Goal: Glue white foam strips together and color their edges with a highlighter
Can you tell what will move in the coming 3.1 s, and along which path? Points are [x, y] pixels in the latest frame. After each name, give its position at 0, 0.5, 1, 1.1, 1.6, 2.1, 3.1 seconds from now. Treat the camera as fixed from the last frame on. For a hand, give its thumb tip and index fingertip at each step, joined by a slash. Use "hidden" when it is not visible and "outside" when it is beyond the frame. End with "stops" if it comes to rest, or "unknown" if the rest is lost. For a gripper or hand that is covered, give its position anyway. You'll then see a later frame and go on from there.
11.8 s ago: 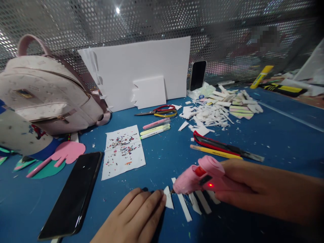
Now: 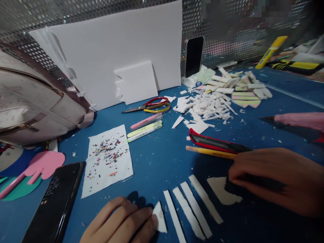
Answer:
white foam strip: [174, 217] [174, 217] [174, 217] [174, 217] [173, 220] [187, 242] [187, 242]
white foam strip with ragged edge: [188, 213] [188, 213] [188, 213] [188, 213] [188, 213] [191, 216] [198, 229]

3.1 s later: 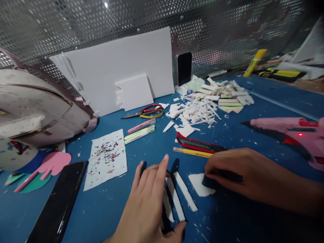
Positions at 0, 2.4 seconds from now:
left hand: [174, 215]/[169, 157] [219, 223]/[237, 213]

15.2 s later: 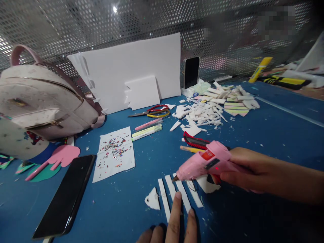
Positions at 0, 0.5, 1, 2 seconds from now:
pink hot glue gun: [209, 163] [212, 153] [213, 139] [218, 138]
right hand: [216, 174]/[221, 182] [217, 168]/[214, 174] [219, 153]/[233, 163] [225, 148]/[242, 163]

